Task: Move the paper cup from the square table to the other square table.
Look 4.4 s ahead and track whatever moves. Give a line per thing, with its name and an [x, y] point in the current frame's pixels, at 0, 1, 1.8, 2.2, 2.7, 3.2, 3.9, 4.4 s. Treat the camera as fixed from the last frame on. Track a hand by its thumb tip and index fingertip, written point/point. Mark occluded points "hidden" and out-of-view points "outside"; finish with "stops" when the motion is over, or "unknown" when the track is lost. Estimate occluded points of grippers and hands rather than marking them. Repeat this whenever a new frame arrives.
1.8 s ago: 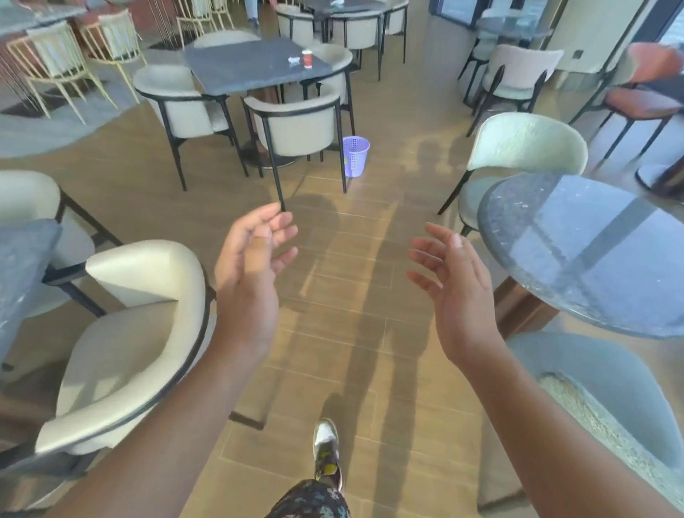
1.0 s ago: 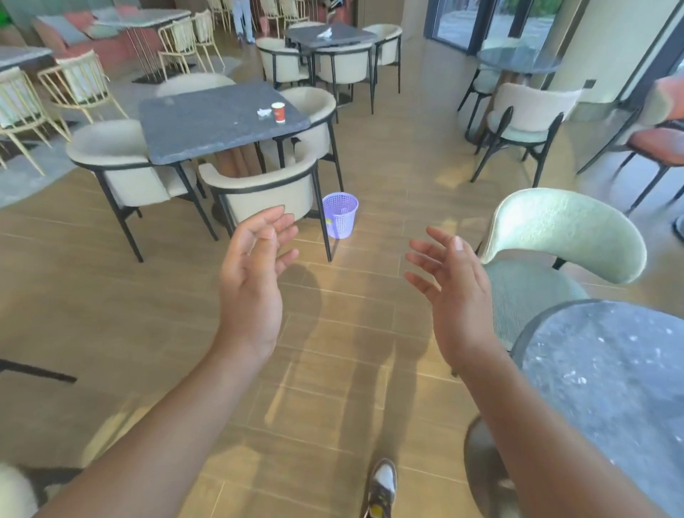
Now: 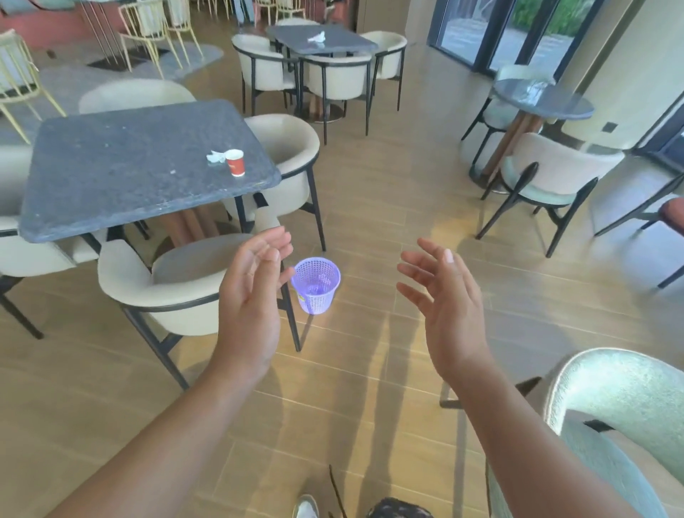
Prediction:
red paper cup: [235, 162] [235, 162] [235, 162] [235, 162] [246, 142] [279, 108] [442, 86] [584, 116]
left hand: [271, 246]/[285, 231] [303, 94]/[302, 88] [248, 141]/[222, 141] [250, 162]/[219, 163] [256, 141]/[238, 138] [292, 110]/[273, 100] [453, 91]/[441, 79] [592, 122]/[592, 110]
right hand: [442, 254]/[417, 244] [366, 82]/[353, 87] [293, 99]/[285, 105] [300, 119]/[294, 127] [312, 108]/[308, 113] [341, 80]/[335, 88] [506, 77]/[499, 86] [662, 131]/[658, 140]

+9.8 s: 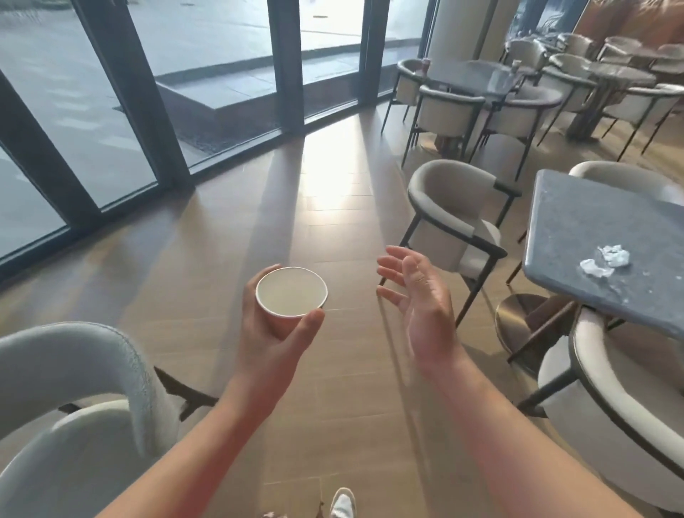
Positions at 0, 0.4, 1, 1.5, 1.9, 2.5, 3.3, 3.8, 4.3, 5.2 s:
red paper cup: [291, 298] [301, 165] [317, 84] [350, 58] [353, 42] [362, 31] [375, 22] [390, 21] [415, 31] [430, 48]
left hand: [317, 313]/[282, 270] [318, 169]/[294, 151] [325, 87]/[316, 79] [358, 65]/[351, 53] [358, 43]/[352, 41] [366, 34]/[362, 29] [378, 23]/[373, 21] [392, 23]/[390, 21] [416, 34]/[416, 32] [430, 50]/[432, 50]
right hand: [406, 259]/[385, 252] [372, 151]/[361, 152] [358, 79]/[355, 87] [382, 47]/[378, 54] [378, 38]/[375, 46] [383, 30]/[380, 34] [393, 21]/[390, 24] [407, 24]/[405, 27] [429, 30]/[428, 33] [439, 36]/[439, 40]

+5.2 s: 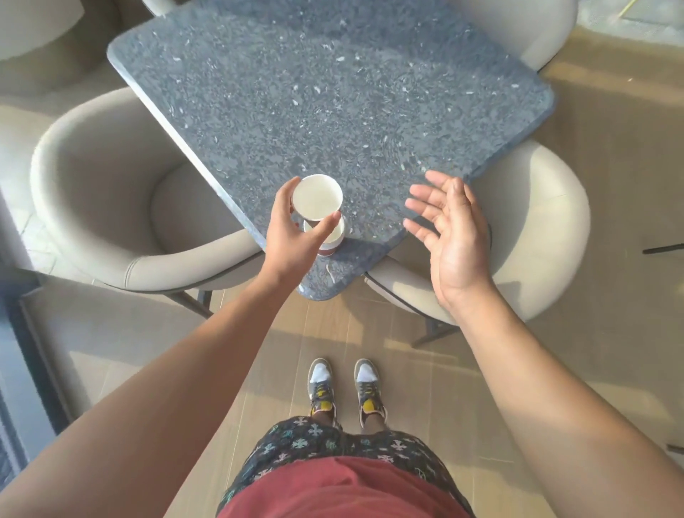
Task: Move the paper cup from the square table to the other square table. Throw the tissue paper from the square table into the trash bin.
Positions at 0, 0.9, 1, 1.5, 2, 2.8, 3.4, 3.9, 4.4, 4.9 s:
red paper cup: [317, 201] [320, 226] [320, 226] [320, 226] hidden hidden hidden hidden hidden hidden
left hand: [338, 215]/[301, 183] [309, 195]/[284, 166] [281, 178]/[278, 157] [438, 242]/[450, 218] outside unknown
right hand: [452, 182]/[424, 177] [469, 198]/[447, 185] [465, 195]/[442, 182] [629, 297]/[591, 269] outside unknown

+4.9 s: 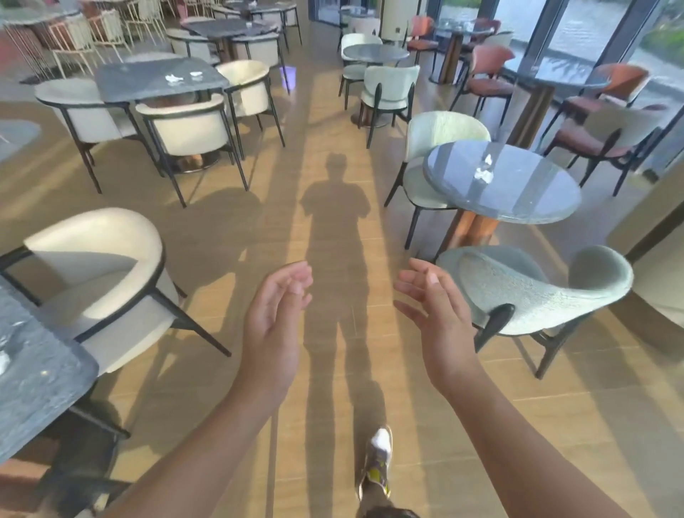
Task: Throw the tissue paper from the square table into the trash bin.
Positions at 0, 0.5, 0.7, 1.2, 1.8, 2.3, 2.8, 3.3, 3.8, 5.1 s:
left hand: [295, 281]/[309, 268] [351, 132]/[358, 128] [350, 108]/[354, 103] [329, 58]/[332, 59] [335, 29]/[336, 31] [328, 19]/[329, 18] [318, 2]/[320, 4] outside/[321, 0] outside outside
right hand: [429, 274]/[407, 265] [426, 128]/[413, 129] [414, 107]/[403, 109] [375, 59]/[368, 63] [366, 39]/[361, 42] [354, 21]/[349, 23] [339, 7]/[337, 10] [336, 0]/[334, 3] outside/[324, 1] outside

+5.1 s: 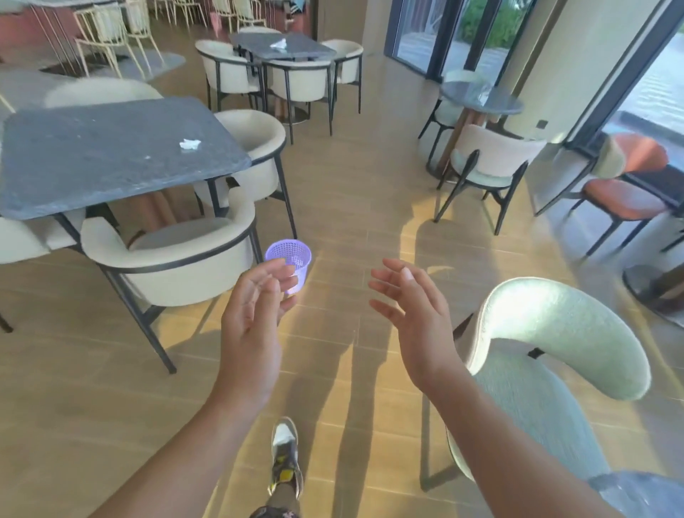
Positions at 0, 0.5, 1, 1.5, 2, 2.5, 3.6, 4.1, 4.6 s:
crumpled white tissue: [189, 144] [189, 144] [189, 144] [189, 144] [189, 144] [189, 144] [200, 124] [231, 89] [269, 105]
left hand: [273, 278]/[289, 265] [279, 131]/[287, 126] [309, 89]/[311, 87] [266, 76]/[263, 73] [236, 75]/[229, 74] [205, 103]/[197, 102] [204, 120]/[199, 119] [233, 83]/[229, 79] [267, 95]/[264, 95]
right hand: [403, 274]/[381, 265] [353, 134]/[345, 135] [351, 86]/[343, 90] [297, 63]/[289, 67] [253, 58]/[246, 61] [225, 62]/[219, 65] [226, 70]/[219, 78] [231, 68]/[224, 70] [269, 79]/[262, 82]

